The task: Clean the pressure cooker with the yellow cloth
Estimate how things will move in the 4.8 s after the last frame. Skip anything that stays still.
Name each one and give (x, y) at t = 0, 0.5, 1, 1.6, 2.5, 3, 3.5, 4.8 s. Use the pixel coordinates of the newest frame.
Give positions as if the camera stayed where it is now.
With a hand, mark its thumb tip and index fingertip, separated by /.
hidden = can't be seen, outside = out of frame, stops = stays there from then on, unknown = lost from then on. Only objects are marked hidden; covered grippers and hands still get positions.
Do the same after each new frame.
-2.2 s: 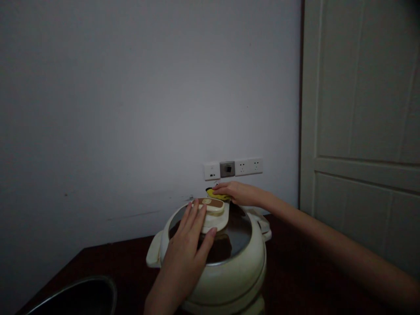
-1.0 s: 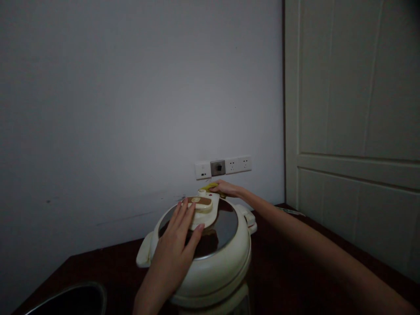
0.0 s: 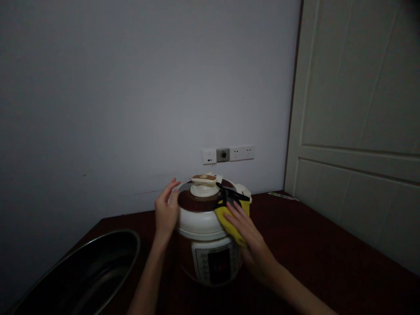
yellow cloth with black trim: (232, 214) (216, 243) (194, 246) (237, 244) (214, 251) (217, 252) (216, 252) (248, 249)
left hand: (177, 189)/(180, 182) (153, 201)/(161, 199) (158, 201)/(164, 199) (176, 202)/(170, 193) (192, 208)/(179, 196) stops
right hand: (239, 234)/(225, 214) (220, 265)/(202, 247) (193, 271)/(183, 258) (229, 260)/(223, 247) (208, 261)/(199, 255) (210, 261)/(202, 253) (207, 261)/(198, 253) (239, 250)/(238, 237)

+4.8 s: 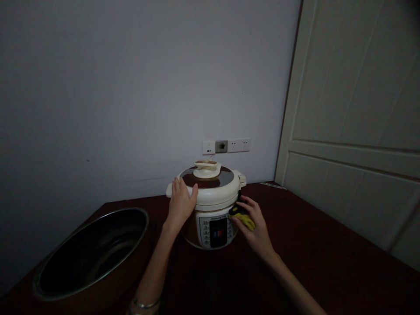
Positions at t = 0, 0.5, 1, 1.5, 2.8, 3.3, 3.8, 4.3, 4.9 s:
yellow cloth with black trim: (243, 216) (224, 223) (208, 231) (212, 268) (248, 226) (245, 237) (228, 261) (206, 261) (176, 239)
left hand: (196, 186)/(183, 178) (195, 185)/(187, 178) (196, 186)/(183, 178) (195, 186)/(179, 176) (249, 228)/(254, 228) (243, 244)/(241, 236) (219, 263)/(219, 260) (199, 268)/(201, 263) (169, 236)/(173, 234)
right hand: (235, 218)/(234, 207) (218, 225)/(209, 217) (189, 241)/(185, 237) (205, 266)/(205, 252) (246, 225)/(246, 224) (242, 236)/(242, 235) (226, 258)/(225, 254) (206, 260)/(206, 255) (175, 240)/(179, 234)

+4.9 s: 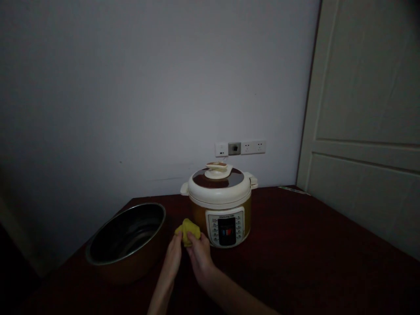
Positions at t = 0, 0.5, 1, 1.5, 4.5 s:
yellow cloth with black trim: (188, 232) (258, 240) (261, 267) stops
left hand: (182, 228)/(186, 228) (184, 200)/(187, 192) (191, 171)/(192, 165) (188, 178)/(186, 181) (209, 206)/(220, 215)
right hand: (187, 232)/(190, 228) (266, 241)/(261, 234) (260, 256)/(260, 255) (261, 179)/(257, 184) (224, 164)/(220, 168)

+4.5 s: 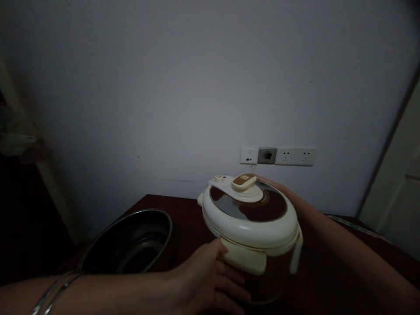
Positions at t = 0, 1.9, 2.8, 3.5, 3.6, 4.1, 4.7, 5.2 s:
yellow cloth with black trim: outside outside outside outside outside (319, 231) (294, 258) (234, 260)
white and brown pressure cooker: (251, 238) (244, 229) (248, 237) stops
right hand: (253, 177)/(246, 181) (299, 232)/(285, 205) outside outside outside (318, 235)/(328, 217) (291, 273)/(295, 253) (226, 274)/(214, 257)

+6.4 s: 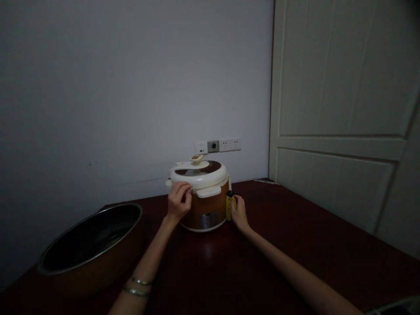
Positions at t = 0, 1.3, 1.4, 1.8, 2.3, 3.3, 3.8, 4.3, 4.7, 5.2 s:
yellow cloth with black trim: (230, 205) (228, 210) (223, 204) (230, 210) (227, 225) (167, 197) (173, 202) (180, 206) (205, 229) (224, 217)
left hand: (188, 191)/(193, 188) (202, 199)/(208, 193) (202, 199)/(208, 192) (202, 199)/(208, 193) (179, 193)/(187, 201) (169, 201)/(171, 198) unknown
right hand: (233, 198)/(231, 195) (230, 203)/(230, 200) (227, 199)/(227, 195) (232, 202)/(233, 200) (230, 212)/(232, 212) (220, 238)/(219, 239) (220, 239)/(219, 241) (220, 240)/(219, 241) (222, 242)/(222, 243) (253, 215)/(252, 216)

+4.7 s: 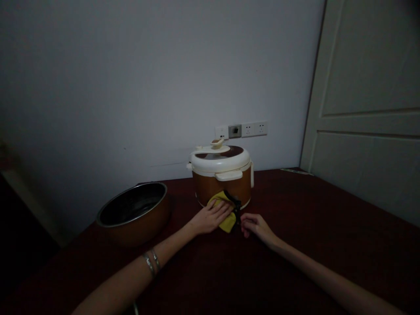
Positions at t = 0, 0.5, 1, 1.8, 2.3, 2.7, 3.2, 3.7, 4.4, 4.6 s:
yellow cloth with black trim: (224, 210) (243, 202) (256, 184) (246, 184) (251, 171) (244, 190) (218, 193) (200, 188) (203, 187) (209, 196)
left hand: (222, 219)/(231, 208) (245, 219)/(250, 200) (260, 197)/(260, 186) (254, 201)/(253, 183) (256, 186)/(258, 172) (240, 201)/(248, 188) (218, 203)/(226, 191) (206, 192)/(197, 179) (206, 187)/(195, 177) (215, 198)/(204, 186)
right hand: (241, 224)/(240, 225) (277, 203)/(275, 204) (279, 204)/(277, 205) (275, 206)/(272, 207) (275, 208)/(272, 208) (274, 209)/(272, 210) (272, 209)/(270, 210) (271, 209)/(269, 211) (269, 210)/(267, 213) (268, 211)/(266, 214)

